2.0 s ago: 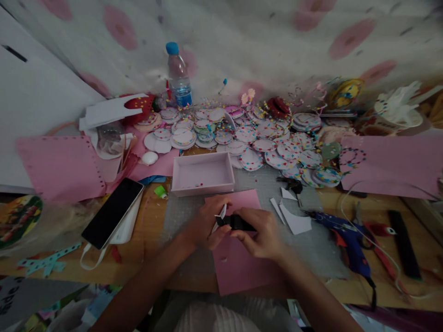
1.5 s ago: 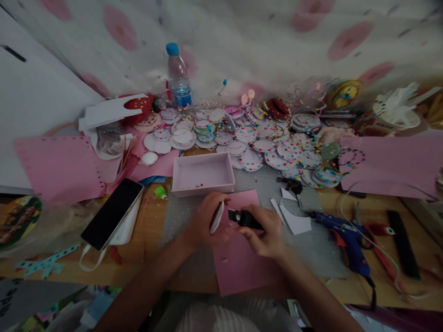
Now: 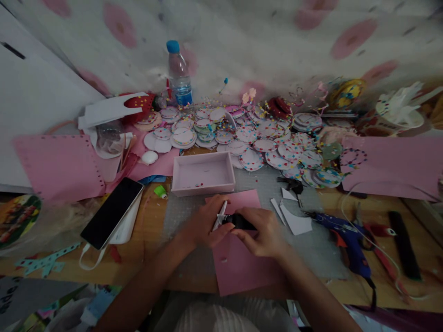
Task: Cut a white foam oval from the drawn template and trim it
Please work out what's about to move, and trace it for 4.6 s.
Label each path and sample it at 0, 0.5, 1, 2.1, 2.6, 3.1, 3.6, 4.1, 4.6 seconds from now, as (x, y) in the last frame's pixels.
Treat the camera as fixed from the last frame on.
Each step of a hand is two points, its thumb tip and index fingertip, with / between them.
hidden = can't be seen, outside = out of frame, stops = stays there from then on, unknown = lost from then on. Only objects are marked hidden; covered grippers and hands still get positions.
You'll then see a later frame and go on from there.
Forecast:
white foam oval: (221, 215) (222, 214) (221, 214) (222, 214) (221, 214) (221, 215) (186, 235) (214, 260) (204, 233)
black utility knife: (244, 221) (240, 225) (240, 225) (241, 223) (241, 222) (242, 220) (242, 242) (252, 265) (263, 254)
left hand: (234, 226)/(235, 205) (233, 229)/(234, 202) (231, 229)/(235, 199) (231, 223)/(233, 209) (234, 225)/(233, 205) (233, 224)/(234, 204) (191, 238)/(190, 209) (222, 270)/(222, 232) (205, 234)/(211, 227)
right hand: (232, 232)/(235, 222) (230, 237)/(233, 228) (229, 234)/(233, 225) (229, 231)/(233, 223) (230, 230)/(236, 222) (230, 231)/(235, 220) (217, 239)/(218, 233) (228, 260)/(234, 263) (249, 237)/(250, 235)

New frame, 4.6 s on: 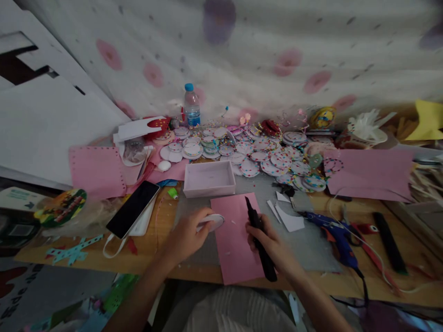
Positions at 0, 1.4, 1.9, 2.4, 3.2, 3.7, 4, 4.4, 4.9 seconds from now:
white foam oval: (211, 221) (219, 211) (219, 212) (218, 211) (210, 214) (208, 219) (224, 247) (226, 243) (221, 242)
black utility knife: (260, 238) (237, 230) (240, 236) (236, 231) (246, 229) (268, 221) (257, 235) (244, 236) (246, 255)
left hand: (213, 222)/(217, 217) (215, 213)/(225, 209) (214, 213)/(224, 209) (214, 213)/(225, 209) (211, 212)/(214, 207) (209, 217)/(208, 208) (225, 243)/(222, 219) (239, 255)/(236, 235) (225, 264)/(231, 225)
right hand: (248, 223)/(250, 225) (236, 234)/(230, 223) (236, 234)/(229, 224) (235, 235)/(229, 224) (244, 232)/(239, 217) (267, 227)/(268, 214) (247, 236)/(245, 228) (243, 233)/(235, 226) (244, 267)/(237, 246)

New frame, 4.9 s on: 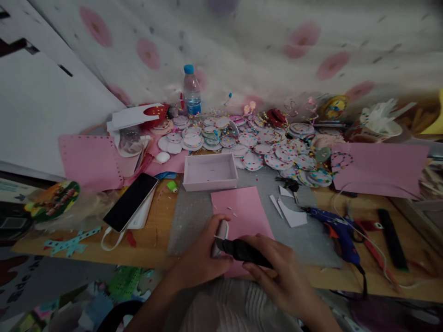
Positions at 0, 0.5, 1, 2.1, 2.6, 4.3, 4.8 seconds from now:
white foam oval: (221, 238) (221, 241) (210, 224) (212, 230) (214, 234) (185, 239) hidden
black utility knife: (247, 253) (249, 256) (262, 235) (240, 253) (240, 250) (272, 228) (147, 255)
plain pink paper sheet: (242, 228) (242, 228) (242, 228) (242, 228) (242, 228) (237, 249) (117, 280)
left hand: (225, 260)/(232, 221) (235, 265)/(233, 219) (219, 228)/(220, 212) (223, 243)/(224, 217) (231, 248)/(227, 220) (189, 226)/(198, 226) unknown
right hand: (245, 264)/(238, 243) (249, 269)/(242, 246) (257, 244)/(250, 226) (246, 268)/(235, 235) (249, 264)/(237, 236) (255, 220)/(260, 221) (155, 277)/(151, 257)

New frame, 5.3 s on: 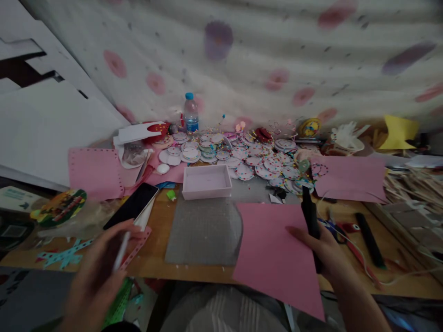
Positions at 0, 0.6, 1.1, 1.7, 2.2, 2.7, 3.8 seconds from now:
white foam oval: hidden (220, 228) (221, 227) (224, 220) (221, 218) (211, 227) (219, 230)
black utility knife: (311, 225) (282, 224) (252, 229) (254, 221) (247, 220) (254, 222) (228, 243)
plain pink paper sheet: (278, 254) (229, 230) stops
pink dotted paper strip: (143, 239) (129, 261) (128, 265) (154, 237) stops
right hand: (284, 225)/(287, 218) (270, 220)/(271, 223) (247, 235)/(244, 225) (248, 222)/(246, 217) (243, 225)/(244, 212) (245, 226)/(249, 219) (227, 248)/(228, 245)

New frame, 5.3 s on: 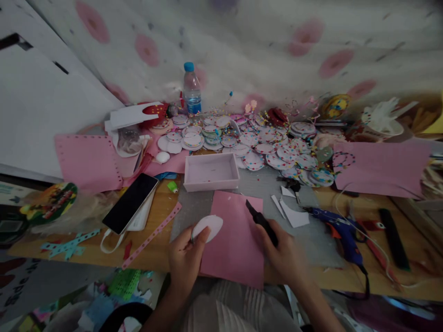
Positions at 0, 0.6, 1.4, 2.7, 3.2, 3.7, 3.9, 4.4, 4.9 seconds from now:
white foam oval: (207, 229) (226, 266) (218, 236) (211, 232) (210, 231) (216, 235) (218, 232) (220, 226) (220, 228)
black utility knife: (263, 224) (247, 247) (245, 241) (262, 219) (262, 219) (258, 217) (258, 215) (238, 241) (238, 244)
left hand: (208, 229)/(208, 226) (232, 256)/(229, 270) (218, 238)/(219, 243) (214, 229)/(210, 241) (214, 230)/(210, 242) (219, 230)/(213, 246) (222, 227)/(215, 246) (221, 231)/(218, 240) (221, 232)/(221, 238)
right hand: (255, 226)/(256, 229) (236, 249)/(238, 249) (241, 248)/(242, 247) unknown

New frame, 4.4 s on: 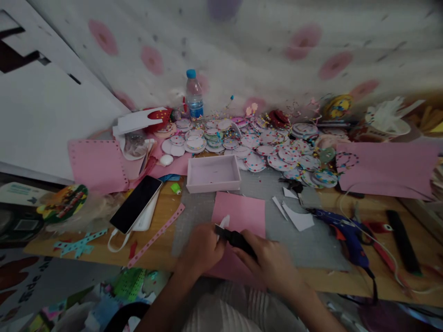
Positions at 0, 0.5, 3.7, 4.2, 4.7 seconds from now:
white foam oval: (222, 227) (222, 228) (211, 238) (213, 238) (220, 251)
black utility knife: (240, 242) (240, 244) (242, 252) (246, 244) (255, 245)
left hand: (223, 231)/(220, 240) (224, 232)/(223, 239) (210, 226)/(209, 229) (211, 232)/(208, 238) (218, 236)/(220, 236)
right hand: (234, 248)/(240, 247) (238, 249)/(243, 251) (234, 266)/(247, 262) (242, 246)/(251, 245) (241, 239)/(240, 246)

